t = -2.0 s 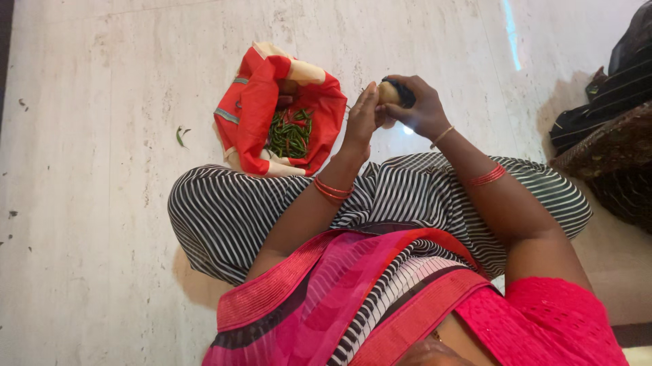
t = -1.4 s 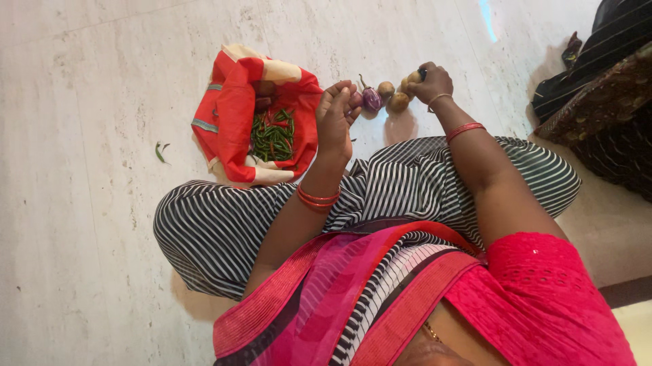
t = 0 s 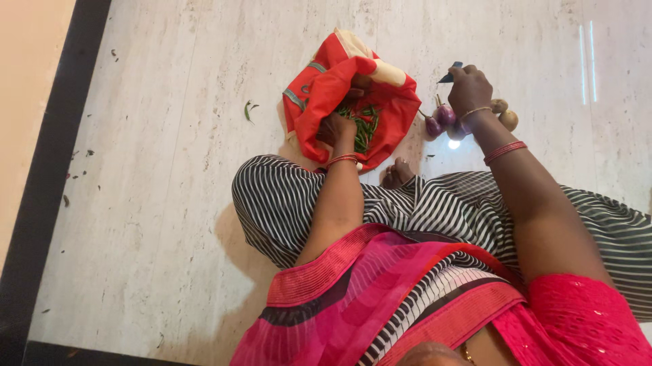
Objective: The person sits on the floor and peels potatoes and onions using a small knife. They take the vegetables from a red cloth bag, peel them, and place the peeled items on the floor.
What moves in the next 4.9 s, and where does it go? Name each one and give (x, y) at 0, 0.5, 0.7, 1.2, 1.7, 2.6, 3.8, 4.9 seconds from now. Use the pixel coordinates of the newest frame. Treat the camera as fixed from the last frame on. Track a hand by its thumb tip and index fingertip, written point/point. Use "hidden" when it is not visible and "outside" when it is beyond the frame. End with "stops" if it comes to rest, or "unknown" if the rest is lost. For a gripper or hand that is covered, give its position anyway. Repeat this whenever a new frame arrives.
small purple eggplant: hidden hidden hidden (377, 82) (483, 108) (459, 96) (451, 96) (468, 107)
small blue knife: (450, 74) (432, 73) (426, 70) (454, 73) (511, 114) (496, 117) (485, 113) (504, 104)
left hand: (349, 120)/(331, 113) (346, 121)/(331, 105) (342, 118)/(331, 104) (391, 86)/(375, 67) (485, 114)/(484, 86) (466, 98)/(449, 83) (453, 94)/(446, 79) (470, 104)/(466, 88)
right hand: (458, 81)/(449, 70) (441, 80)/(431, 70) (432, 73)/(424, 65) (470, 81)/(460, 58) (509, 118)/(505, 117) (488, 126)/(497, 106) (481, 124)/(486, 106) (498, 110)/(505, 95)

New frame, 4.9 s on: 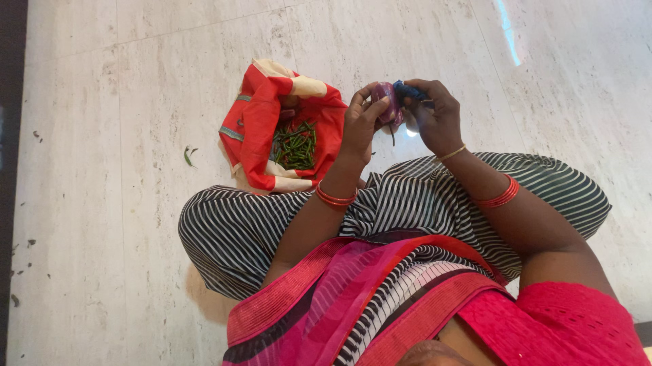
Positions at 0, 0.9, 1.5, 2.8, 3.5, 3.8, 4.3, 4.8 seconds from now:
small purple eggplant: (384, 102) (363, 96) (378, 93) (367, 93) (385, 100) (399, 110) (394, 107) (393, 106)
small blue knife: (410, 93) (393, 107) (396, 109) (383, 122) (410, 101) (423, 93) (416, 92) (416, 92)
left hand: (384, 99)/(379, 86) (364, 90)/(350, 76) (372, 87)/(362, 92) (365, 86)/(354, 88) (384, 95)/(380, 87) (395, 101)/(403, 94) (387, 98)/(394, 89) (405, 105)/(395, 88)
right hand: (407, 99)/(407, 84) (394, 116)/(391, 103) (392, 116)/(394, 104) (380, 132)/(376, 118) (412, 104)/(409, 90) (419, 96)/(417, 83) (409, 97)/(407, 84) (410, 96)/(406, 86)

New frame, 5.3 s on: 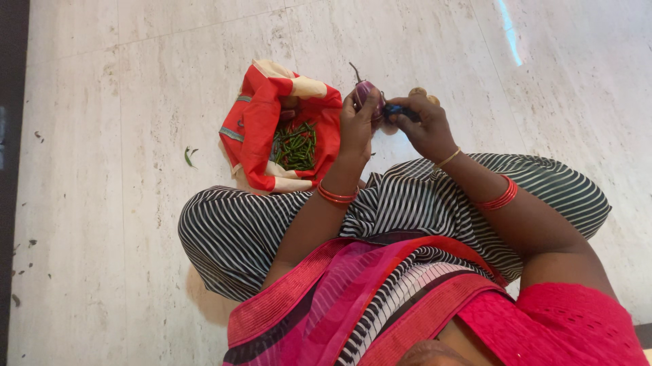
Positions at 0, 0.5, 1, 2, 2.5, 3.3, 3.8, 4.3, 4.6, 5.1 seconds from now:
small purple eggplant: (368, 100) (380, 105) (383, 108) (367, 102) (370, 104) (372, 105) (373, 105) (374, 107) (380, 109) (390, 117)
small blue knife: (398, 111) (408, 101) (407, 95) (394, 114) (396, 109) (398, 110) (399, 108) (400, 108) (403, 103) (411, 94)
left hand: (372, 91)/(370, 88) (376, 97)/(371, 91) (399, 104)/(391, 98) (356, 89)/(359, 90) (360, 92)/(363, 90) (363, 93)/(365, 91) (364, 93)/(367, 92) (365, 94)/(368, 93) (373, 96)/(377, 95) (396, 105)/(397, 102)
right hand: (395, 116)/(392, 101) (403, 107)/(402, 96) (403, 98)/(400, 90) (389, 118)/(385, 106) (391, 114)/(388, 101) (392, 113)/(388, 100) (392, 112)/(390, 100) (392, 112)/(390, 100) (397, 107)/(396, 94) (404, 99)/(407, 85)

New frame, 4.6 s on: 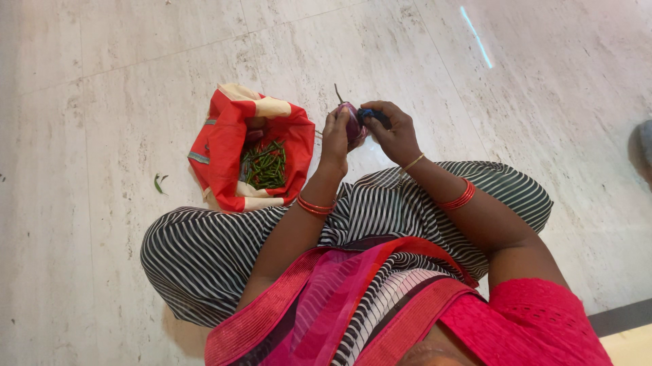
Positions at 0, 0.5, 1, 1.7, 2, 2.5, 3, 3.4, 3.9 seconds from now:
small purple eggplant: (350, 122) (361, 130) (334, 119) (365, 127) (372, 133) (359, 122) (347, 117) (338, 115) (339, 115)
small blue knife: (372, 116) (378, 107) (360, 126) (384, 103) (385, 101) (379, 105) (371, 113) (365, 122) (365, 123)
left hand: (343, 109)/(347, 108) (366, 118)/(366, 114) (328, 105)/(323, 109) (365, 114)/(365, 110) (376, 119)/(375, 117) (356, 107)/(358, 108) (337, 104)/(341, 105) (324, 103)/(330, 103) (324, 102)/(330, 104)
right hand: (367, 120)/(364, 107) (373, 112)/(375, 98) (358, 131)/(355, 118) (377, 107)/(378, 96) (379, 104)/(380, 93) (374, 109)/(374, 98) (367, 118)/(366, 108) (361, 128)/(358, 117) (362, 128)/(360, 117)

